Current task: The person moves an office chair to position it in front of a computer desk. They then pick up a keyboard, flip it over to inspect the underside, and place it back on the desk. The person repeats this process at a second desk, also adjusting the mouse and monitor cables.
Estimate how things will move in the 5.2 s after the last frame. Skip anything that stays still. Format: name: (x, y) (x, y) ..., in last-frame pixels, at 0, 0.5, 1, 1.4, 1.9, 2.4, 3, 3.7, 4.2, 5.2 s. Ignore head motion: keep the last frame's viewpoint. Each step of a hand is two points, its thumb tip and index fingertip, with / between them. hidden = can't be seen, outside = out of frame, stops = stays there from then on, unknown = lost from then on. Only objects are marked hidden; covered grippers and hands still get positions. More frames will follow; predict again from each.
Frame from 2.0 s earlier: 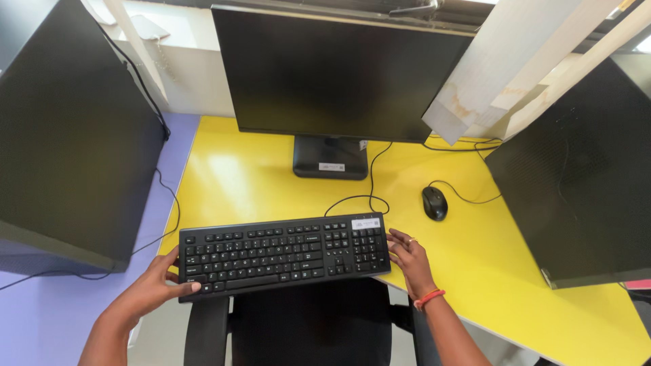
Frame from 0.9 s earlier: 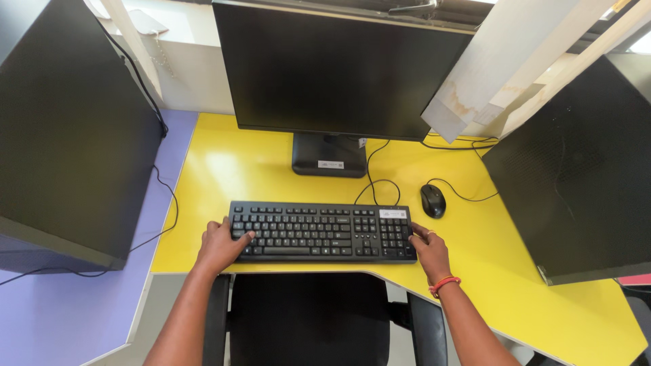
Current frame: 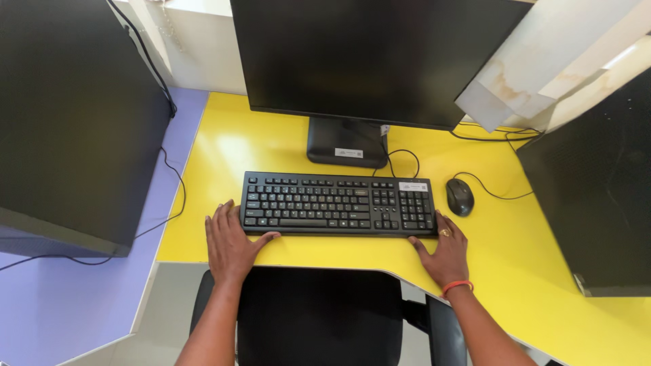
left hand: (280, 236)/(232, 206) (277, 232)/(234, 208) (272, 224)/(237, 203) (267, 216)/(238, 197) (263, 217)/(238, 198) (264, 216)/(239, 199) (265, 216)/(239, 199) (263, 215)/(238, 195) (255, 213)/(239, 198) (281, 243)/(258, 202)
right hand: (411, 240)/(439, 213) (422, 237)/(440, 211) (421, 234)/(440, 209) (427, 230)/(440, 207) (426, 229)/(438, 206) (426, 228)/(438, 206) (426, 227)/(441, 205) (427, 228)/(438, 208) (428, 228)/(439, 208) (395, 270)/(403, 227)

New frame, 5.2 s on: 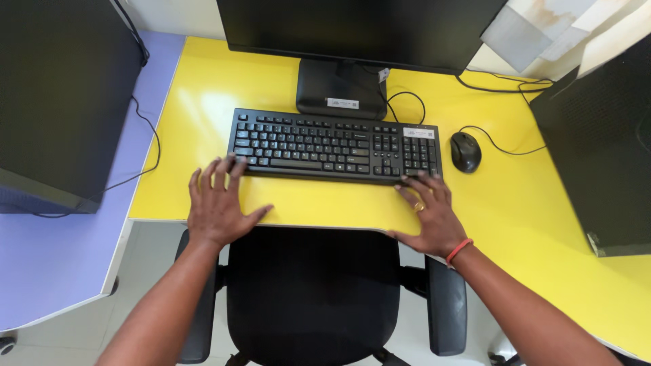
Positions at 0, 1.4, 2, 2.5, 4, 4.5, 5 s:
left hand: (268, 206)/(241, 161) (262, 212)/(246, 177) (235, 252)/(219, 233) (218, 263)/(205, 249) (12, 349)/(14, 332) (5, 264)/(5, 254) (29, 212)/(26, 201)
right hand: (390, 233)/(398, 187) (375, 222)/(364, 189) (366, 254)/(359, 233) (296, 274)/(289, 254) (129, 253)/(131, 240) (125, 224)/(123, 204) (110, 215)/(111, 187)

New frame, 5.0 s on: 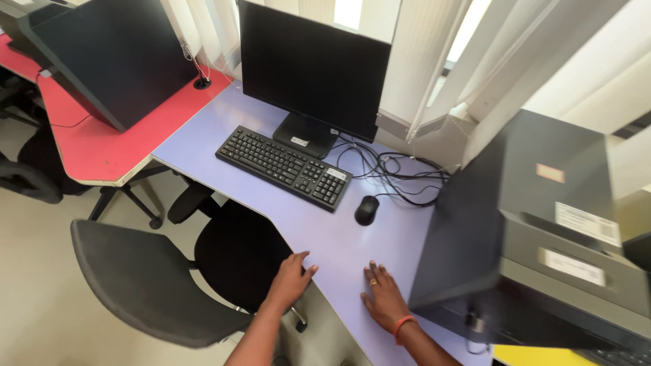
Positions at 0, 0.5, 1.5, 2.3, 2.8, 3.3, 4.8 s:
left hand: (316, 267)/(306, 252) (312, 254)/(302, 223) (306, 251)/(307, 229) (250, 253)/(250, 236) (252, 239)/(256, 222) (261, 232)/(266, 211) (263, 198)/(252, 187)
right hand: (364, 293)/(368, 266) (373, 301)/(384, 274) (395, 307)/(410, 285) (401, 304)/(418, 293) (383, 312)/(403, 304) (370, 346)/(402, 329) (377, 259)/(403, 249)

